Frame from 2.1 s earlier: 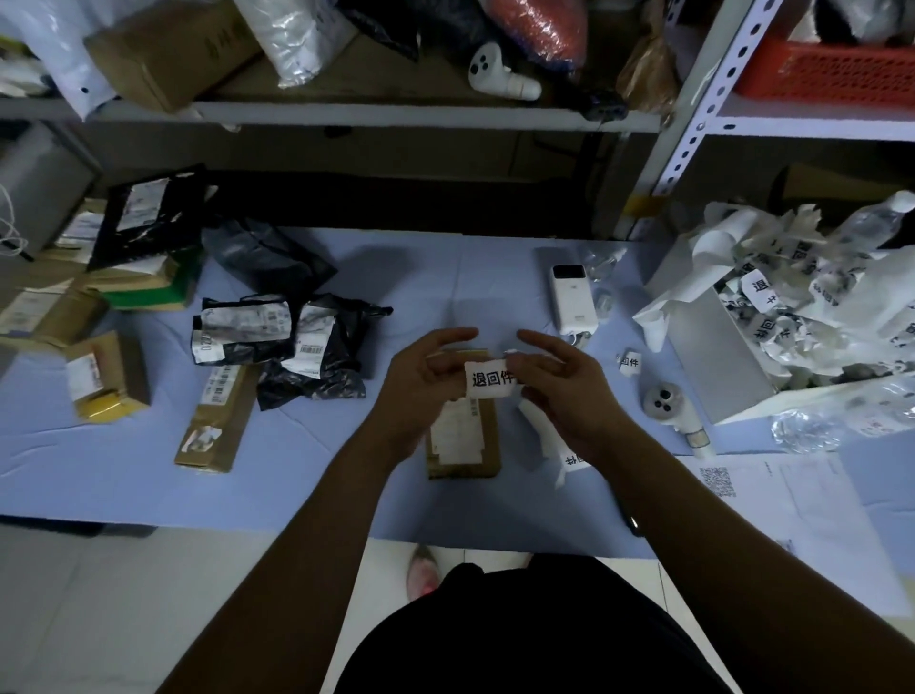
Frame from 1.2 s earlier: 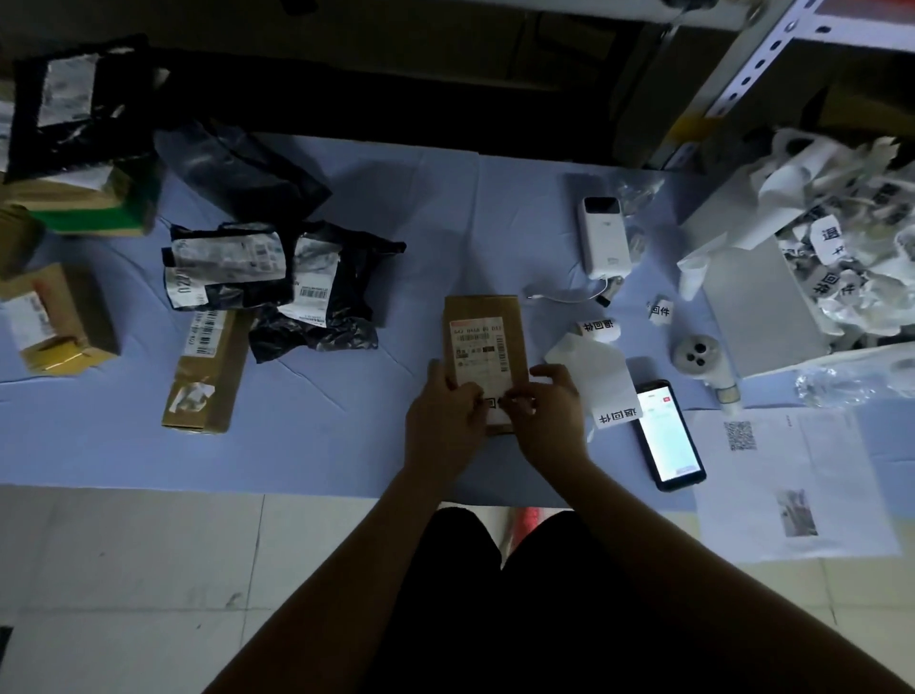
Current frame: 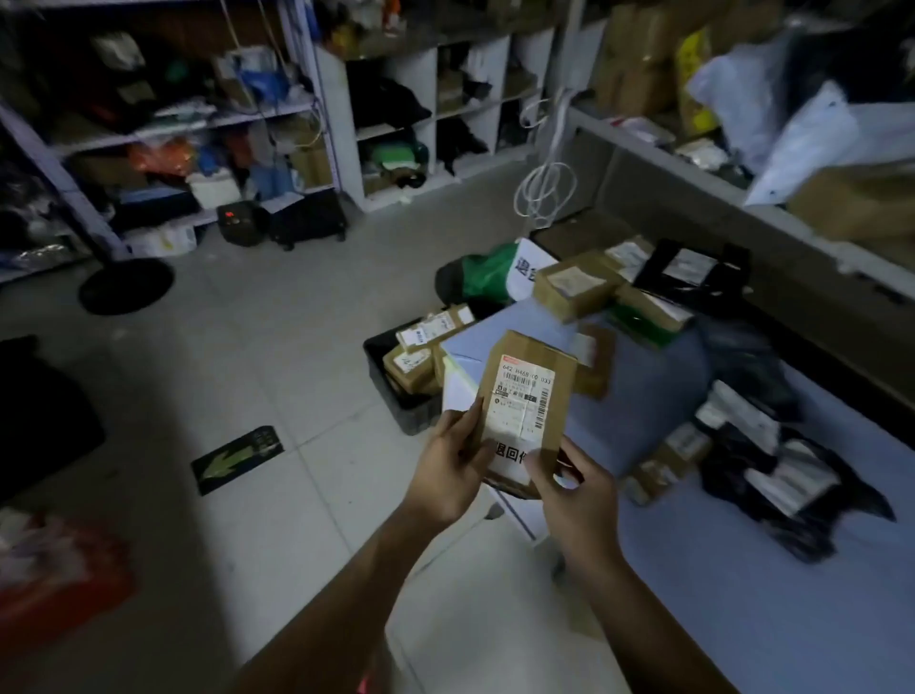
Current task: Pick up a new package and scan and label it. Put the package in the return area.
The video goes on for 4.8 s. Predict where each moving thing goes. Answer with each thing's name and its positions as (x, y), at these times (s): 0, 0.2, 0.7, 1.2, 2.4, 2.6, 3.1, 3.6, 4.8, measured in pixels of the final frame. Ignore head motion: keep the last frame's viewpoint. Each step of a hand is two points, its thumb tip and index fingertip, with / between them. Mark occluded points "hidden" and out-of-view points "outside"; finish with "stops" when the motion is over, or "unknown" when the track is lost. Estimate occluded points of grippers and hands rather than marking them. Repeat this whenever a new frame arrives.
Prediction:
flat brown cardboard box: (523, 411) (399, 376) (375, 314) (415, 356) (420, 371) (420, 371) (420, 371) (420, 371) hidden
small box with yellow tape: (592, 361) (592, 361) (592, 361) (592, 361) (592, 361) (592, 361) (592, 361) (619, 341) outside
white return sticker: (508, 454) (389, 411) (365, 333) (401, 369) (404, 387) (404, 387) (404, 387) (404, 387) hidden
left hand: (488, 439)/(483, 396) (373, 399)/(377, 368) (360, 325)/(364, 314) (400, 364)/(405, 353) (445, 239)/(464, 227) (483, 225)/(503, 211) (556, 328)/(560, 316) (604, 342)/(609, 338) outside
right hand: (530, 457)/(533, 438) (408, 413)/(416, 398) (371, 334)/(375, 330) (404, 372)/(421, 372) (451, 256)/(473, 248) (495, 257)/(520, 249) (582, 353)/(611, 356) (607, 352)/(619, 353) outside

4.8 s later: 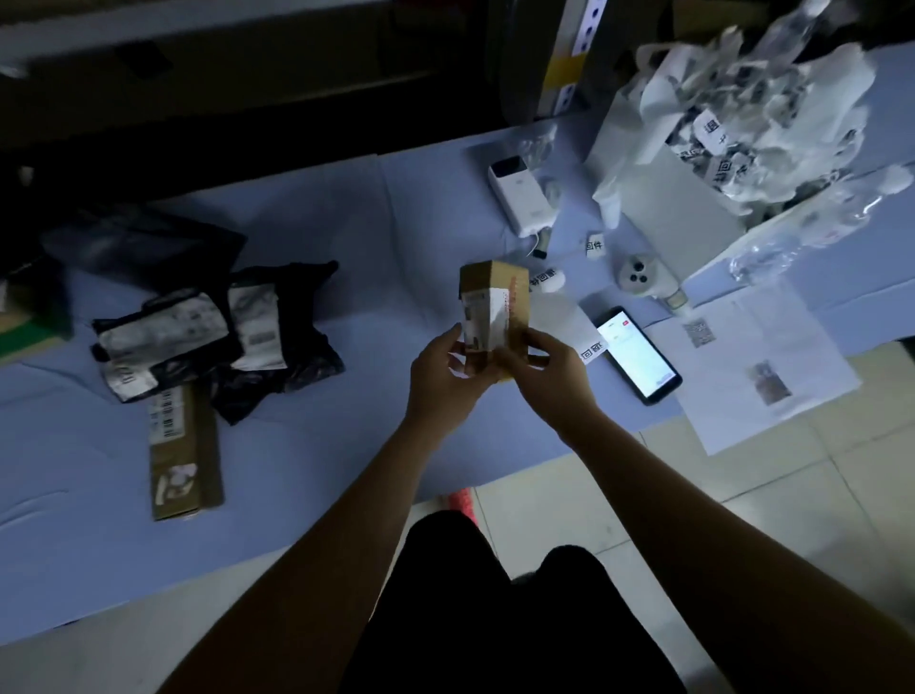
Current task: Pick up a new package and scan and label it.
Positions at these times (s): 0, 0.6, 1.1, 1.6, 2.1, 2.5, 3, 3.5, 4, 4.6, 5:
small box with yellow tape: (493, 312) (500, 349) (499, 331) (470, 263) (436, 221) (432, 259) (472, 325) (487, 356) (445, 334) (489, 336) (495, 340)
black handheld scanner phone: (638, 355) (642, 346) (639, 344) (656, 277) (609, 281) (612, 296) (629, 336) (640, 369) (634, 368) (662, 345) (638, 348)
white strip of return labels: (566, 318) (566, 318) (566, 318) (566, 318) (566, 318) (566, 318) (566, 318) (566, 318) (566, 318) (566, 318) (603, 304)
left hand: (505, 357)/(475, 326) (512, 374)/(480, 353) (514, 367)/(473, 343) (480, 307)/(439, 279) (441, 268)/(403, 231) (440, 294)/(400, 264) (471, 371)/(451, 351) (510, 399)/(455, 358) (461, 389)/(407, 349) (526, 366)/(448, 355) (614, 341)/(589, 350)
right hand: (500, 346)/(516, 328) (615, 353)/(629, 321) (607, 365)/(637, 330) (621, 276)/(645, 254) (575, 308)/(561, 236) (580, 327)/(559, 246) (604, 366)/(584, 291) (619, 397)/(595, 327) (614, 398)/(587, 325) (631, 341)/(664, 308) (616, 346)/(647, 306)

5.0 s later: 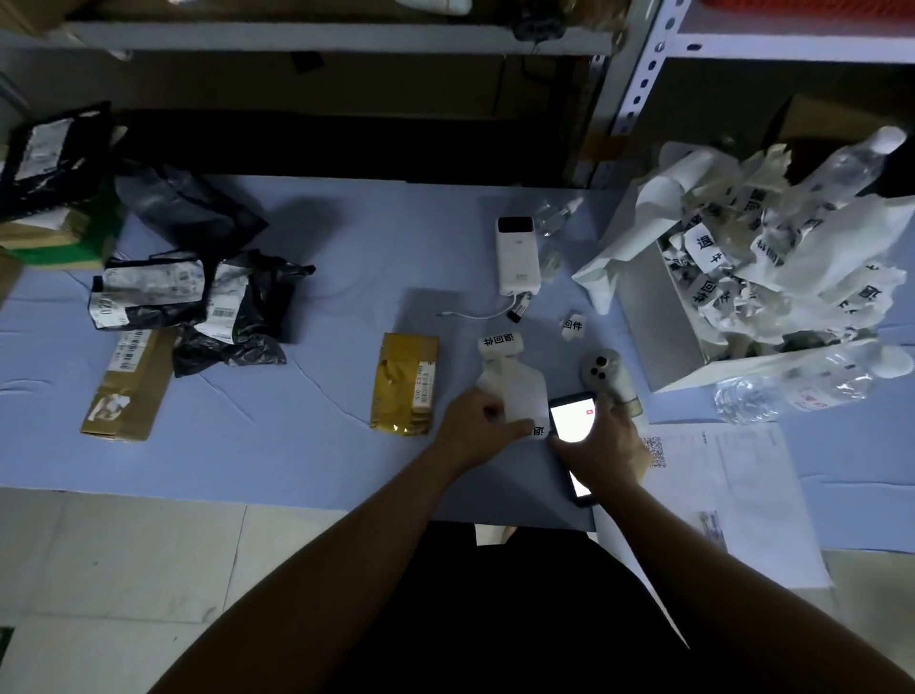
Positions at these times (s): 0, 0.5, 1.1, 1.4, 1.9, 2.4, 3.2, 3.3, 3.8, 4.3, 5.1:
small box with yellow tape: (405, 384) (405, 384) (405, 384) (405, 384) (405, 384) (405, 384) (405, 384) (405, 384) (405, 384) (404, 381) (276, 397)
white strip of return labels: (516, 386) (505, 347) (479, 347) (476, 349) (515, 356) (519, 392) stops
white return sticker: hidden hidden hidden hidden (416, 315) (416, 272) (390, 331) (397, 345) (409, 326) (413, 354) (275, 359)
left hand: (529, 428)/(503, 427) (486, 334)/(467, 322) (466, 346)/(467, 341) (455, 353)/(460, 356) (392, 308)/(397, 312) (415, 320)/(381, 279) (378, 306)/(392, 303) (394, 316)/(407, 304) (397, 330)/(388, 307) (407, 352)/(399, 343) (252, 369)/(243, 358)
right hand: (543, 434)/(596, 405) (513, 378)/(516, 365) (490, 357)/(486, 353) (481, 364)/(480, 358) (548, 374)/(564, 361) (438, 276)/(453, 250) (390, 327)/(429, 276) (393, 330)/(410, 272) (424, 326)/(442, 313) (427, 353)/(424, 346) (290, 370)/(297, 348)

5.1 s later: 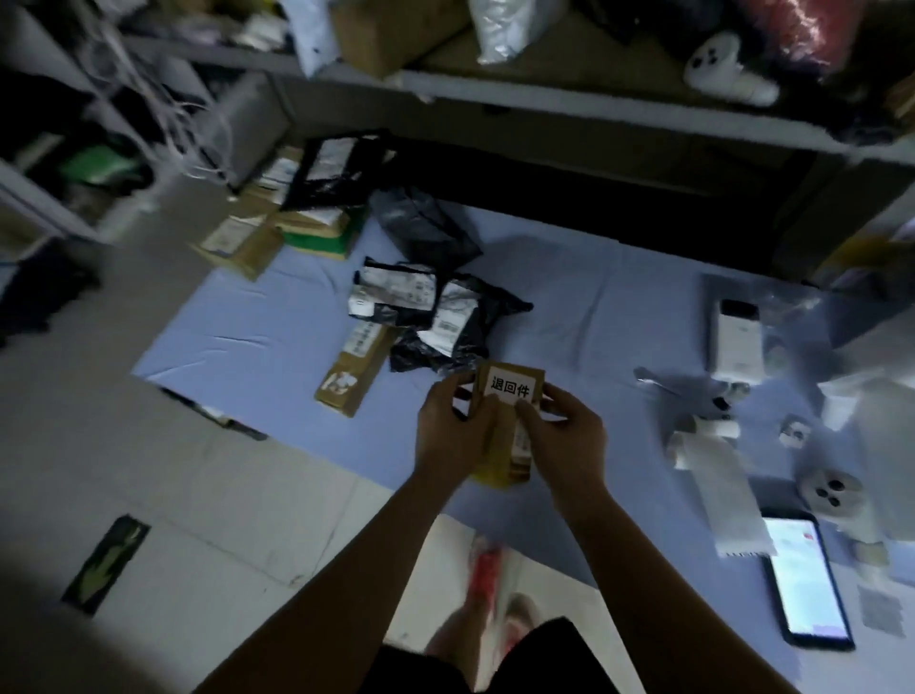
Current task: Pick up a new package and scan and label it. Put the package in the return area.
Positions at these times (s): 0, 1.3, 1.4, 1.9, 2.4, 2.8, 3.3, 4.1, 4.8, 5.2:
small box with yellow tape: (505, 422) (39, 402) (73, 385) (193, 369) (202, 376) (202, 376) hidden hidden hidden hidden
long narrow cardboard box: (356, 362) (356, 362) (356, 362) (356, 362) (356, 362) (356, 362) (356, 362) (358, 355) (351, 329) (439, 310)
white return sticker: (510, 386) (27, 376) (62, 361) (188, 351) hidden hidden hidden hidden hidden hidden
small black plastic mailer with wide label: (393, 293) (393, 293) (393, 293) (393, 293) (393, 293) (393, 293) (393, 293) (393, 293) (417, 249) (532, 307)
left hand: (490, 390)/(479, 377) (7, 406)/(7, 383) (41, 389)/(48, 370) (171, 364)/(178, 353) (149, 345)/(162, 329) (82, 258)/(102, 242) (106, 292)/(131, 264) (339, 355)/(356, 352) (332, 333)/(348, 321) (425, 322)/(424, 296)
right hand: (524, 401)/(532, 382) (24, 406)/(35, 387) (52, 389)/(60, 370) (174, 360)/(201, 358) (162, 345)/(177, 341) (97, 272)/(115, 263) (146, 317)/(176, 294) (338, 353)/(350, 349) (336, 347)/(338, 327) (432, 339)/(441, 314)

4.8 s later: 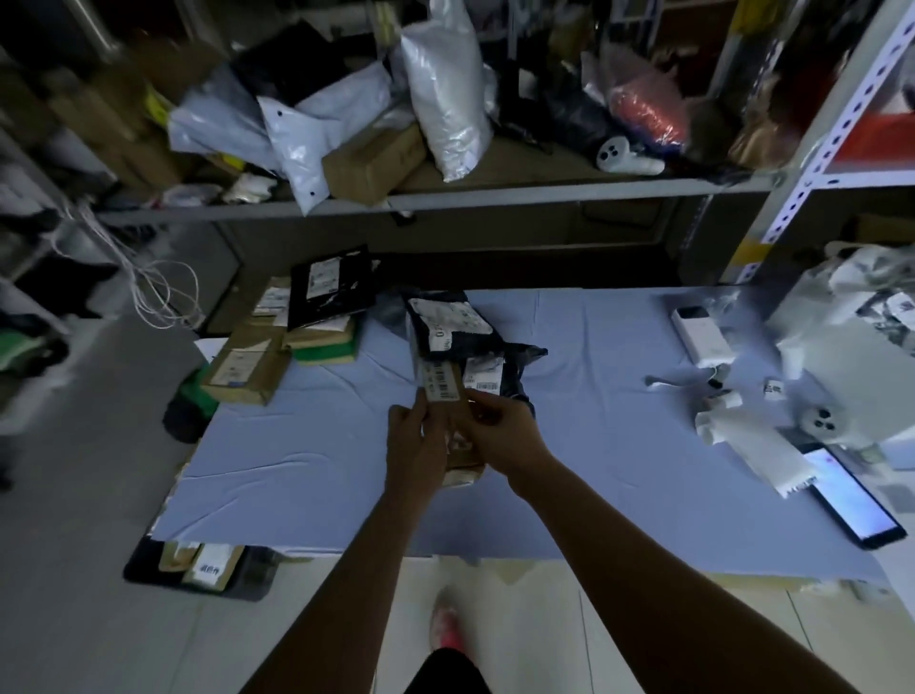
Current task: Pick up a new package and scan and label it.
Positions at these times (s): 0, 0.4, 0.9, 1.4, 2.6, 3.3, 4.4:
long narrow cardboard box: (443, 396) (507, 362) (627, 370) (673, 474) (663, 454) (602, 417) (585, 405)
black handheld scanner phone: (849, 495) (849, 495) (849, 495) (849, 495) (836, 492) (760, 462) (784, 481)
small black plastic mailer with wide label: (452, 325) (551, 351) (549, 377) stops
left hand: (435, 402)/(439, 390) (507, 371)/(492, 353) (638, 385)/(630, 373) (685, 472)/(678, 420) (667, 470)/(647, 452) (624, 438)/(593, 408) (601, 429)/(579, 407)
right hand: (452, 409)/(447, 391) (526, 380)/(524, 358) (640, 383)/(643, 377) (762, 504)/(729, 456) (801, 488)/(829, 456) (729, 475)/(721, 420) (745, 488)/(748, 430)

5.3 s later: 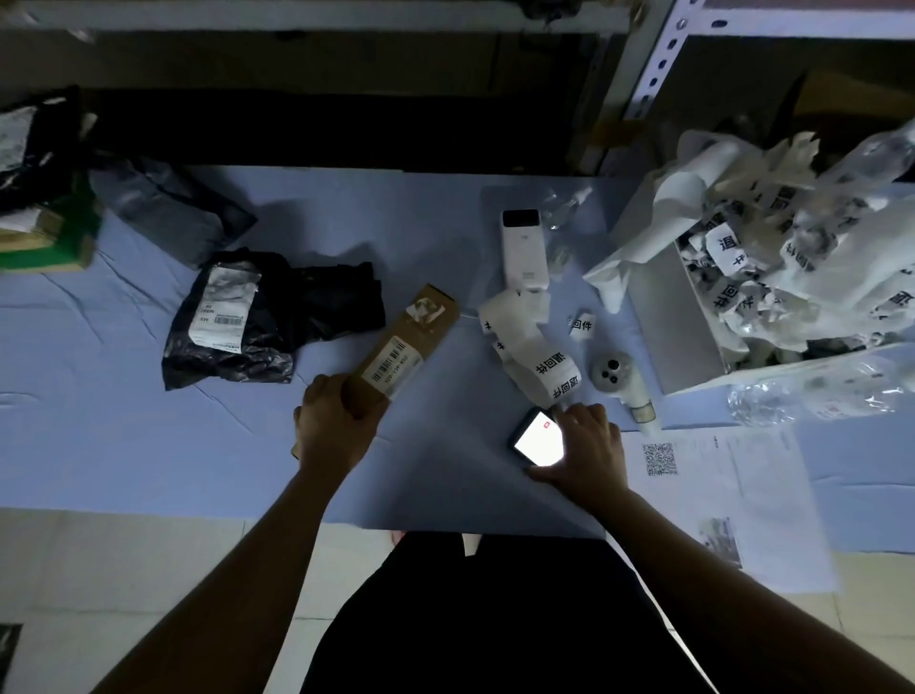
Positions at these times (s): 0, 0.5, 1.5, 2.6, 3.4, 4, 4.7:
long narrow cardboard box: (380, 372) (377, 381) (377, 381) (377, 381) (377, 381) (367, 385) (218, 370)
white strip of return labels: (528, 348) (516, 350) (505, 342) (467, 393) stops
white return sticker: hidden hidden hidden (389, 323) (346, 395) (355, 406) (181, 395)
left hand: (386, 402)/(354, 386) (509, 378)/(500, 357) (486, 361)/(489, 367) (381, 336)/(364, 311) (329, 403)/(318, 391) (343, 416)/(311, 413) (157, 447)/(60, 432)
right hand: (524, 469)/(554, 412) (539, 366)/(547, 336) (495, 361)/(497, 334) (403, 318)/(404, 297) (358, 388)/(364, 363) (375, 375)/(391, 341) (288, 322)/(321, 292)

